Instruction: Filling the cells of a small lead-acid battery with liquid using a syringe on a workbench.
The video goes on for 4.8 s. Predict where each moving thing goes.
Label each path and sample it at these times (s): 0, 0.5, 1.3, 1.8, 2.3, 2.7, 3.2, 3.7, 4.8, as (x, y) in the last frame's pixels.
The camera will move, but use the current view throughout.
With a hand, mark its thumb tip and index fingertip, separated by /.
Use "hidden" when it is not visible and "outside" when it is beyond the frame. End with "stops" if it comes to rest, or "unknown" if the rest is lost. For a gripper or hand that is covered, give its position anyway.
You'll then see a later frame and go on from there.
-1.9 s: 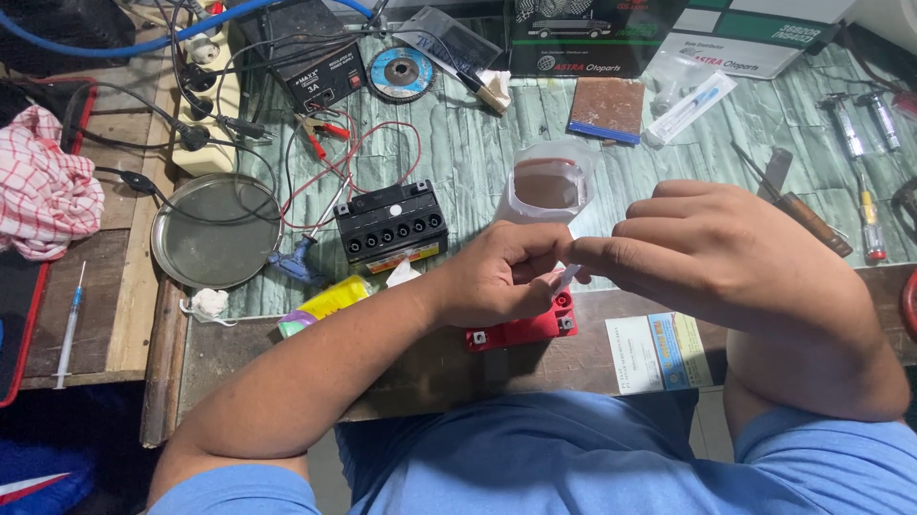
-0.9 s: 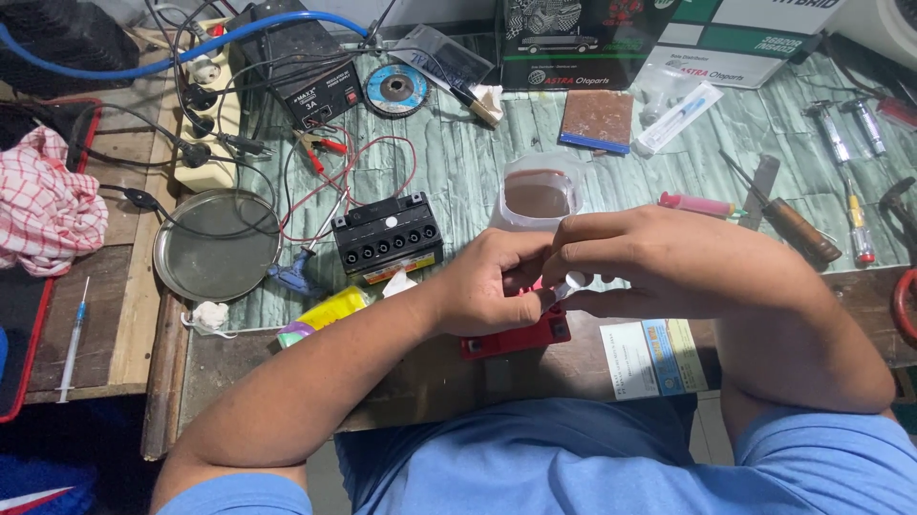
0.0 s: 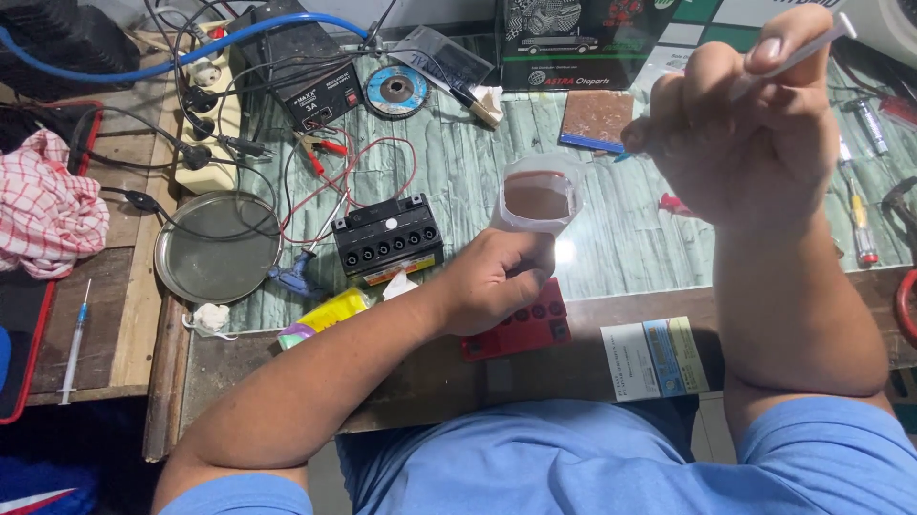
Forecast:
clear syringe with blue needle hub: (724, 97) (694, 96) (683, 111) (678, 114) (674, 119) (670, 121) (667, 123) (667, 124) (714, 233)
right hand: (758, 90)/(759, 74) (747, 81)/(692, 75) (765, 43)/(695, 97) (745, 58)/(698, 98) (720, 75)/(690, 87) (705, 78)/(701, 69) (703, 82)/(706, 70) (710, 77)/(708, 81) (692, 240)/(668, 228)

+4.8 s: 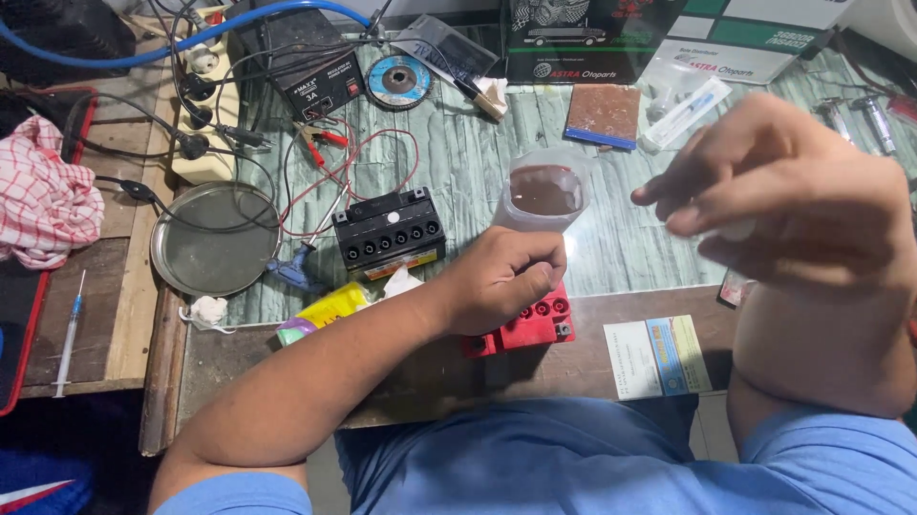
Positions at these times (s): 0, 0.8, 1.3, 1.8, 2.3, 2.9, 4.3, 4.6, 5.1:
clear syringe with blue needle hub: (731, 232) (617, 281) (564, 303) (559, 295) (558, 292) (560, 289) stops
left hand: (552, 272)/(542, 288) (551, 268)/(547, 285) (550, 270)/(543, 287) (549, 283)/(553, 284) (549, 292)/(551, 288) (559, 301)/(555, 295) (563, 293)/(552, 290) (566, 291)/(547, 289) (567, 287)/(543, 287)
right hand: (706, 239)/(684, 226) (608, 320)/(568, 309) (588, 316)/(555, 302) (575, 308)/(566, 289) (573, 303)/(551, 279) (577, 291)/(576, 280) (582, 290)/(556, 272) (587, 288)/(563, 272) (590, 284)/(571, 267)

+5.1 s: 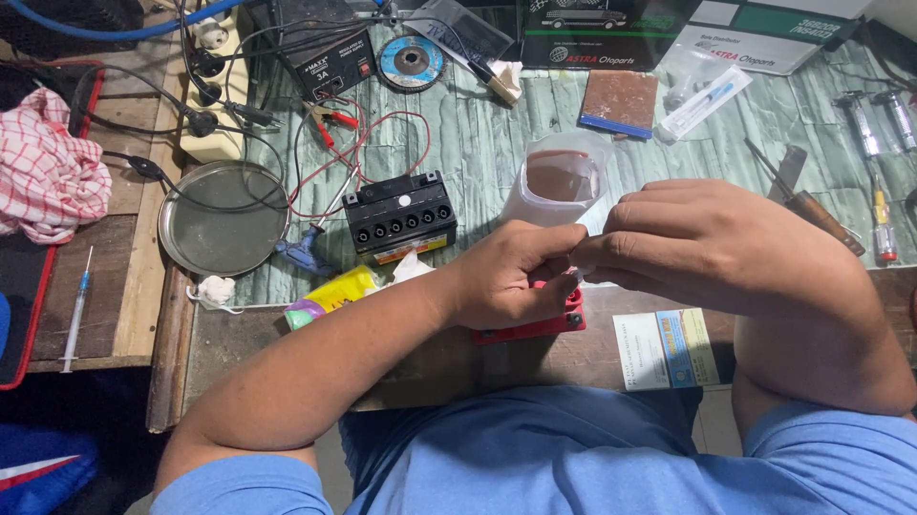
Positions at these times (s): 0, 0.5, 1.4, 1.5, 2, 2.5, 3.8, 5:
clear syringe with blue needle hub: (576, 272) (578, 270) (589, 273) (592, 277) (588, 283) (585, 285) (675, 120) (644, 136)
left hand: (583, 276)/(557, 276) (584, 277)/(558, 276) (585, 276)/(564, 281) (584, 281)/(573, 282) (566, 303)/(557, 267) (572, 296)/(583, 242) (573, 308)/(536, 293) (576, 309)/(535, 289)
right hand: (606, 273)/(586, 255) (610, 273)/(583, 248) (623, 279)/(603, 257) (617, 282)/(592, 269) (608, 284)/(564, 261) (607, 278)/(556, 283) (790, 64)/(709, 35) (705, 108)/(677, 50)

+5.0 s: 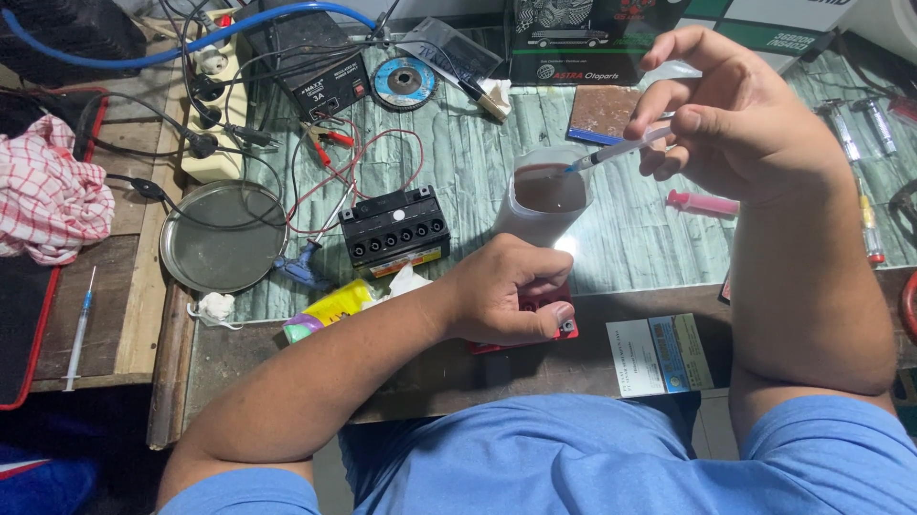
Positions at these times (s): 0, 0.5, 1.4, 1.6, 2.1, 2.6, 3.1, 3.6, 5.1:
clear syringe with blue needle hub: (625, 147) (617, 155) (630, 152) (636, 147) (650, 165) (652, 164) (641, 264) (595, 284) (586, 277)
left hand: (566, 314)/(526, 296) (567, 313)/(527, 299) (567, 314)/(529, 299) (565, 312)/(527, 299) (567, 312)/(529, 298) (562, 308)/(530, 298) (529, 268)/(510, 276) (520, 252)/(517, 273) (527, 248)/(521, 272)
right hand: (679, 120)/(652, 66) (666, 129)/(661, 71) (674, 124)/(682, 79) (690, 117)/(693, 79) (703, 146)/(708, 104) (707, 143)/(713, 103) (703, 251)/(683, 213) (627, 285)/(605, 260) (615, 287)/(591, 264)

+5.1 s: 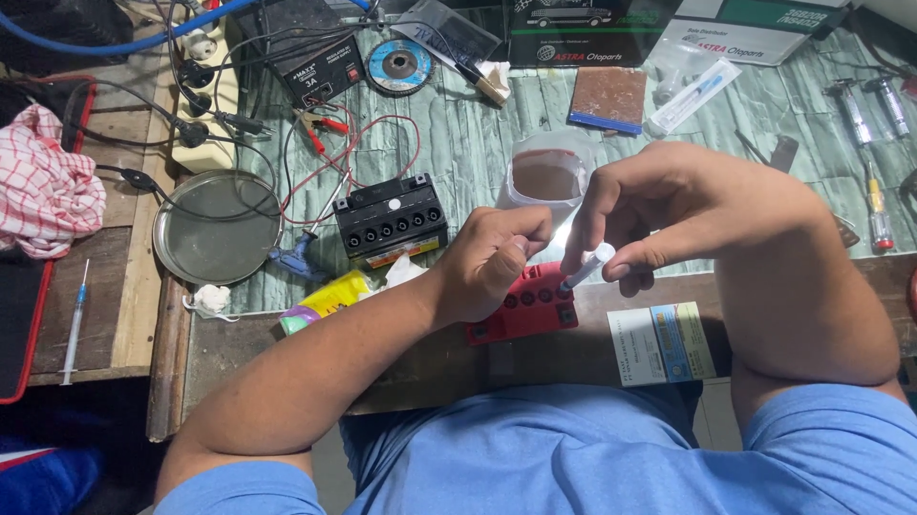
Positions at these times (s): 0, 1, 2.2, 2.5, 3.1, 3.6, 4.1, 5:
clear syringe with blue needle hub: (586, 267) (566, 280) (558, 279) (557, 276) (554, 283) (558, 278) (563, 276) (567, 274)
left hand: (524, 238)/(519, 262) (527, 239)/(525, 266) (537, 259)/(545, 268) (540, 282)/(561, 268) (548, 289)/(546, 272) (572, 287)/(553, 269) (569, 288)/(555, 270) (576, 291)/(553, 266)
right hand: (616, 278)/(592, 254) (600, 292)/(569, 275) (576, 288)/(551, 277) (580, 282)/(546, 269) (580, 279)/(553, 263) (583, 272)/(586, 266) (595, 267)/(594, 264) (609, 259)/(595, 251)

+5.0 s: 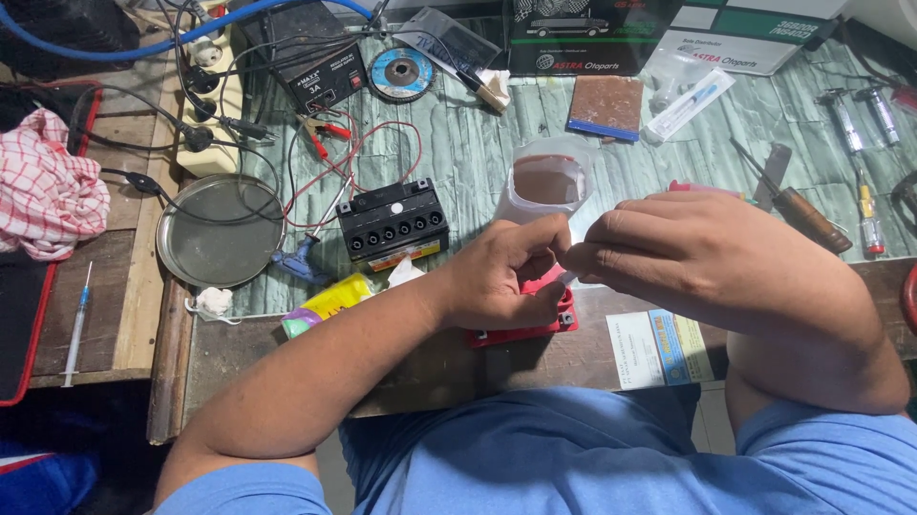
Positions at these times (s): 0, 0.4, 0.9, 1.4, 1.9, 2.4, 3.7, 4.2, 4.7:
clear syringe with blue needle hub: (566, 278) (567, 276) (572, 271) (569, 282) (581, 278) (666, 183) (711, 114) (695, 105) (652, 107)
left hand: (575, 293)/(552, 269) (577, 292)/(557, 272) (576, 281)/(557, 268) (564, 292)/(561, 271) (553, 275)/(551, 266) (550, 254)/(529, 270) (569, 270)/(511, 280) stops
right hand: (607, 262)/(593, 255) (606, 267)/(584, 258) (591, 283)/(581, 248) (577, 286)/(588, 272) (589, 292)/(575, 276) (688, 173)/(689, 146) (811, 52)/(734, 115) (774, 52)/(719, 77) (692, 73)/(667, 73)

